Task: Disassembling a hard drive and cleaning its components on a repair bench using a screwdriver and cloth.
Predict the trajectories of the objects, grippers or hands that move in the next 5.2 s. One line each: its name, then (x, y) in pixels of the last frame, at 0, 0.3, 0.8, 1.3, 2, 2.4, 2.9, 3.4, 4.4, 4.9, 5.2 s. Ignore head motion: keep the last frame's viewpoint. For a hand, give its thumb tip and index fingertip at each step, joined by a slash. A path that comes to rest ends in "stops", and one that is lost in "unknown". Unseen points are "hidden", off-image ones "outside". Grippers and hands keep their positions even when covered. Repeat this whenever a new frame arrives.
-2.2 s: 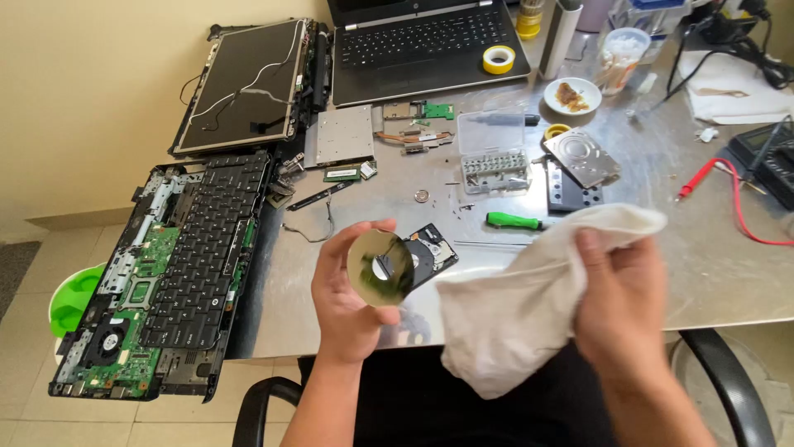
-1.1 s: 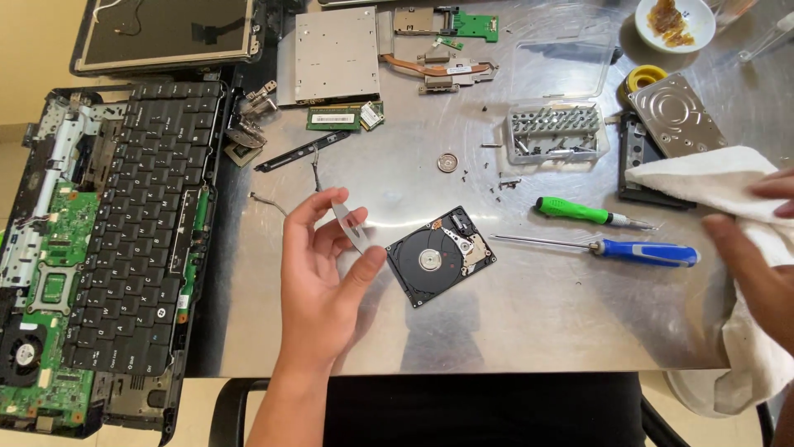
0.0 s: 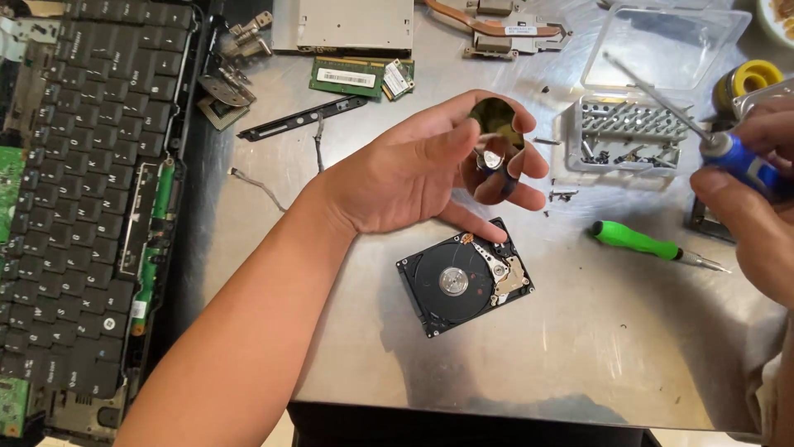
shiny hard drive platter: (494, 151) (485, 144) (487, 136) (487, 137) (474, 126) (463, 106) (456, 94) (470, 113) (467, 107) stops
blue-handled screwdriver: (720, 147) (679, 146) (733, 183) (760, 213) (775, 89) (737, 157) (698, 244) (698, 223) (693, 238) (700, 243) (695, 244)
open black hard drive: (464, 277) (464, 277) (464, 277) (464, 277) (464, 277) (464, 277) (464, 277) (484, 244) (490, 241) stops
left hand: (471, 127)/(525, 131) (467, 128)/(518, 128) (476, 124)/(515, 116) (477, 128)/(512, 118) (453, 100)/(508, 111) (426, 58)/(496, 89) (415, 43)/(485, 79) (433, 61)/(496, 98) (432, 56)/(497, 96) (431, 55)/(495, 92) (440, 63)/(496, 91)
right hand: (707, 167)/(732, 137) (686, 183)/(705, 146) (760, 168)/(703, 204) (736, 232)/(717, 149) outside/(760, 196) outside/(763, 217) (721, 307)/(649, 301) (707, 296)/(643, 280) (657, 323)/(605, 280) (655, 330)/(601, 283) (658, 330)/(602, 284)

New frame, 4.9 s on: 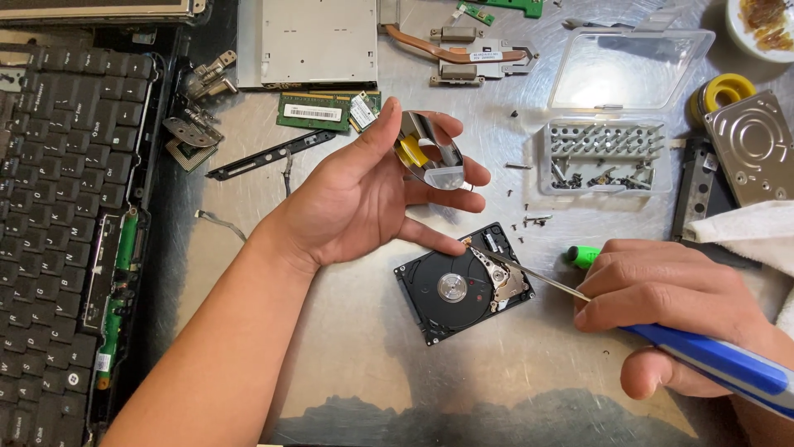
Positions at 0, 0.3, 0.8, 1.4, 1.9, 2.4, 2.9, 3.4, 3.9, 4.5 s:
blue-handled screwdriver: (651, 330) (648, 331) (646, 329) (644, 333) (641, 338) (538, 316) (520, 320) (700, 264) outside outside
open black hard drive: (464, 283) (464, 283) (464, 283) (464, 283) (464, 283) (467, 290) (468, 295) stops
right hand: (632, 386)/(579, 326) (635, 386)/(581, 327) (629, 383)/(581, 325) (633, 385)/(580, 328) (613, 399)/(588, 335) (486, 344)/(513, 299) (482, 334)/(502, 312) (667, 289)/(653, 211) outside outside

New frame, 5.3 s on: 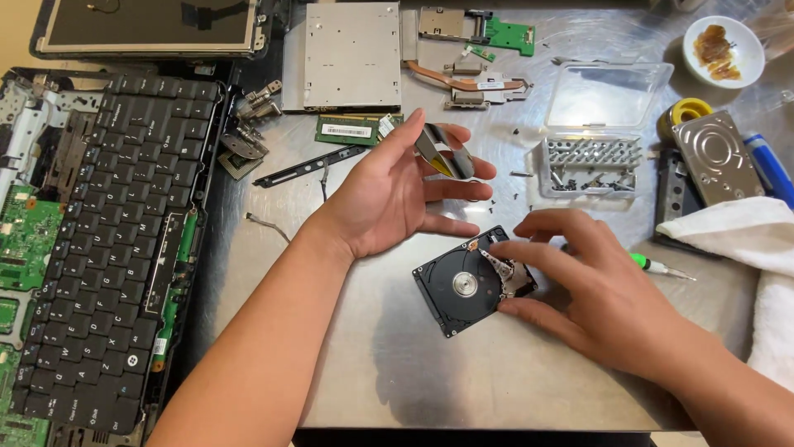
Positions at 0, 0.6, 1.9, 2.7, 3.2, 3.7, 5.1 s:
right hand: (506, 306)/(496, 247) (494, 322)/(479, 267) (494, 321)/(487, 254) (491, 316)/(481, 262) (489, 315)/(482, 259) (488, 315)/(487, 250) (484, 312)/(479, 256)

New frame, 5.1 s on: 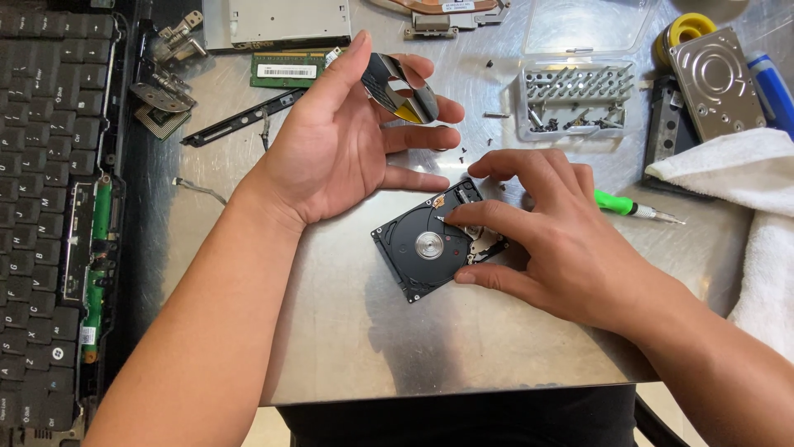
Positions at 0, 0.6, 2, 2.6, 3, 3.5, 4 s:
open black hard drive: (439, 240) (438, 241) (435, 240) (438, 242) (444, 240) (440, 258) (449, 262)
right hand: (457, 279)/(451, 217) (441, 284)/(440, 224) (460, 233)/(446, 213) (450, 227)/(453, 222) (461, 223)/(461, 219) (461, 235)/(462, 222) (455, 235)/(458, 229)

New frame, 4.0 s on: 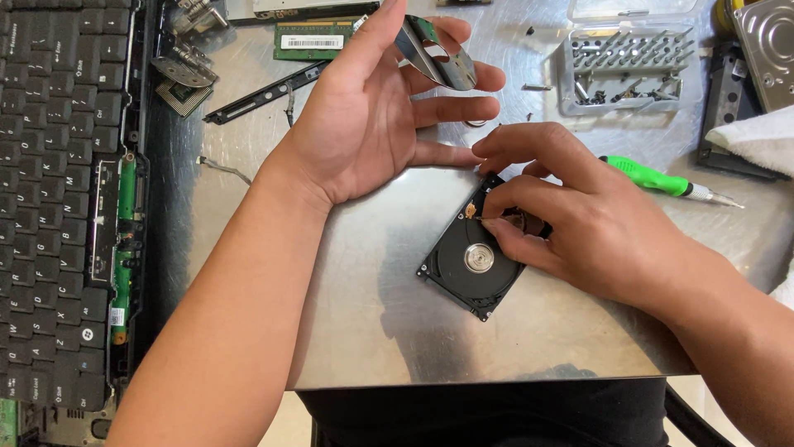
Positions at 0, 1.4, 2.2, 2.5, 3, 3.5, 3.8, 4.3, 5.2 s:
shiny hard drive platter: (435, 52) (438, 52) outside (370, 71) (328, 53) (327, 53) (327, 52) (328, 53) (327, 62)
open black hard drive: (481, 248) (521, 247) (509, 227) (466, 246) (428, 237) (424, 234) stops
left hand: (394, 2)/(465, 36) outside/(470, 36) outside (274, 76)/(400, 10) (236, 57)/(352, 14) (239, 53)/(349, 23) (240, 53)/(348, 22) (242, 54)/(349, 23) (244, 60)/(352, 38)
right hand: (488, 219)/(492, 213) (526, 190)/(520, 200) (527, 174)/(524, 185) (479, 206)/(478, 213) (463, 230)/(445, 198) (460, 228)/(438, 196) (459, 228)/(437, 203) (458, 227)/(432, 206) (462, 221)/(430, 203)

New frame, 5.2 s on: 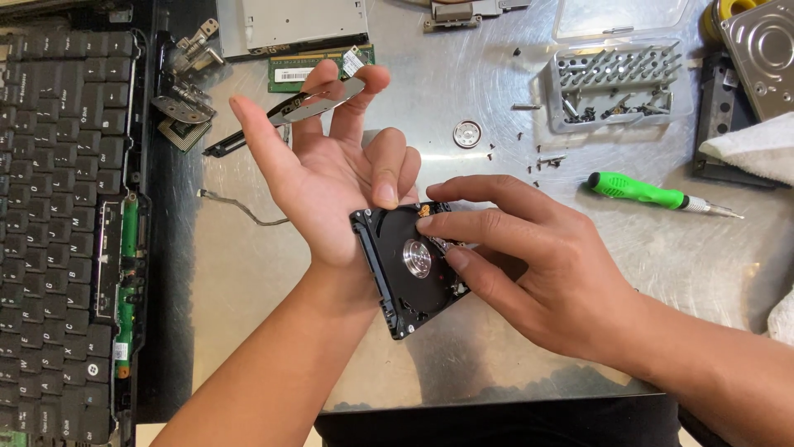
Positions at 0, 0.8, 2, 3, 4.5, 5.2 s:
shiny hard drive platter: (316, 101) (321, 99) (324, 98) (320, 92) (335, 91) (336, 89)
left hand: (236, 105)/(339, 77) (244, 99)/(340, 76) (244, 97)/(344, 76) (240, 90)/(359, 30) (247, 75)/(381, 37) (252, 71)/(382, 37)
right hand: (458, 248)/(425, 231) (467, 247)/(426, 224) (465, 253)/(429, 239) (474, 258)/(450, 202) (479, 272)/(443, 256) (482, 270)/(459, 234)

